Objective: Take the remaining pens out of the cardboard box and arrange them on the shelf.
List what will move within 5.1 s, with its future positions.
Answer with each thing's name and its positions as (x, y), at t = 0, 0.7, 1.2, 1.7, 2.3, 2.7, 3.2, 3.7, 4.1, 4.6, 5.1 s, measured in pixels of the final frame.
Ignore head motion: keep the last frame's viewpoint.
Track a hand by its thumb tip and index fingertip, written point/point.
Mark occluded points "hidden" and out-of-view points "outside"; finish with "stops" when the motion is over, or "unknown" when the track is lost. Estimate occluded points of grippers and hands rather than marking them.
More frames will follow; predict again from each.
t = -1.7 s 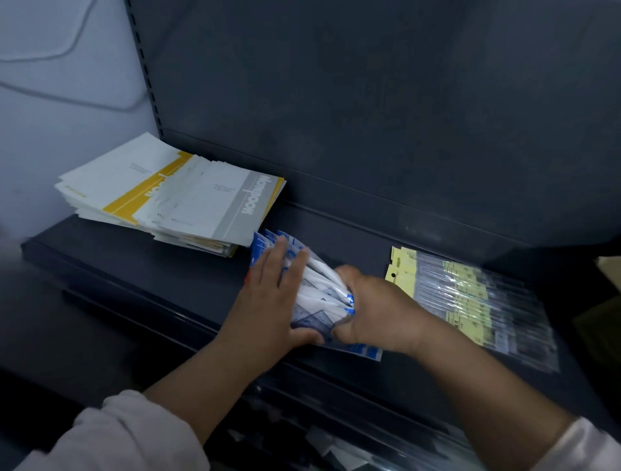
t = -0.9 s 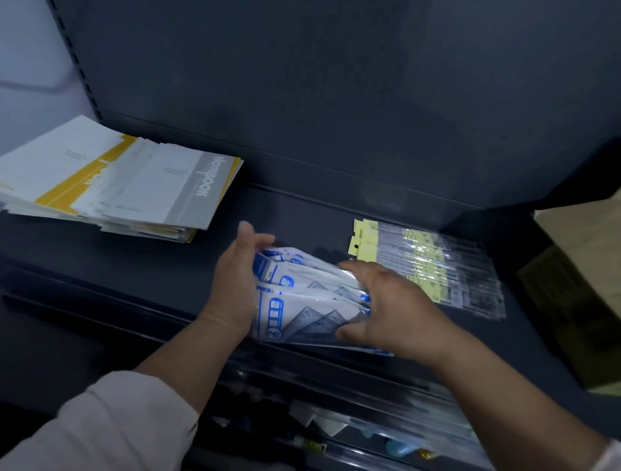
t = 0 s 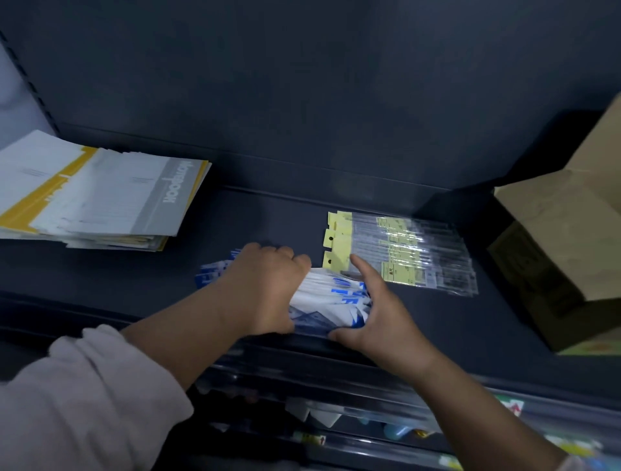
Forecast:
stack of blue and white set-square packets: (293, 294) (285, 302) (283, 297) (274, 290) (270, 276) (261, 277) (262, 257) (265, 221) (259, 229) (254, 243) (252, 248)
left hand: (296, 319)/(303, 270) (283, 344)/(308, 242) (282, 337)/(300, 249) (282, 319)/(298, 250) (274, 303)/(288, 258) (263, 321)/(292, 230) (257, 280)/(270, 236) (267, 242)/(281, 194) (295, 206)/(286, 180) (270, 222)/(267, 197) (269, 226)/(271, 196)
right hand: (325, 341)/(346, 252) (344, 276)/(374, 240) (382, 262)/(354, 243) (359, 253)/(338, 240) (287, 319)/(342, 237) unknown

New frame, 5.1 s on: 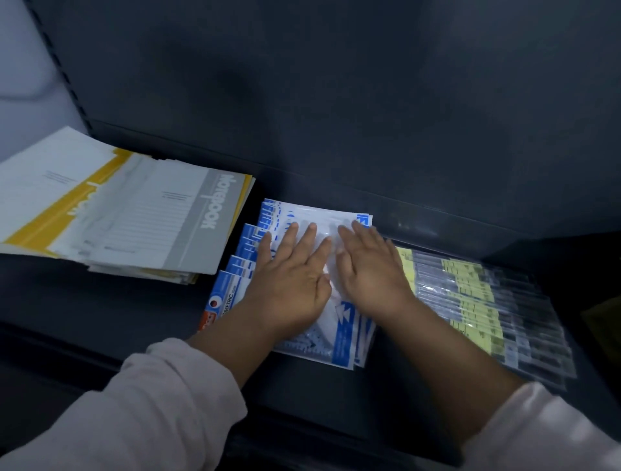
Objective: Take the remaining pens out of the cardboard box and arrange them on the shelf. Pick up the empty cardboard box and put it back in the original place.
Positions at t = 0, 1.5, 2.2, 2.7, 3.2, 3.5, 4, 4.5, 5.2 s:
stack of blue and white set-square packets: (293, 282) (290, 291) (284, 262) stops
open cardboard box with green stripe: (606, 340) (606, 340) (606, 340) (606, 340) (606, 340) (606, 340) (606, 340) (606, 340) outside
left hand: (324, 267)/(326, 228) (333, 333)/(327, 281) (467, 359)/(462, 304) (594, 390)/(551, 336) outside unknown
right hand: (339, 247)/(340, 223) (341, 310)/(345, 270) (483, 348)/(480, 305) (578, 431)/(550, 387) outside unknown

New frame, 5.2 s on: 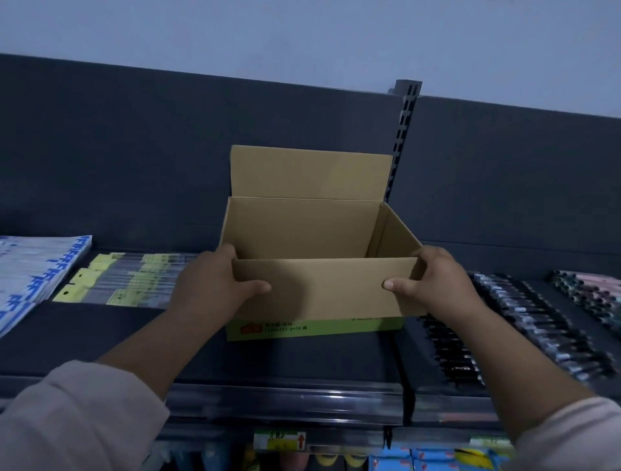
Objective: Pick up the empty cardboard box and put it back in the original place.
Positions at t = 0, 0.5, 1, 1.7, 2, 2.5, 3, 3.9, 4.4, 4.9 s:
open cardboard box with green stripe: (315, 257) (318, 256) (414, 341) hidden hidden hidden hidden hidden hidden hidden
left hand: (270, 282)/(238, 273) (247, 275)/(206, 210) (269, 383)/(248, 271) unknown
right hand: (383, 281)/(408, 258) (400, 297)/(448, 257) outside unknown

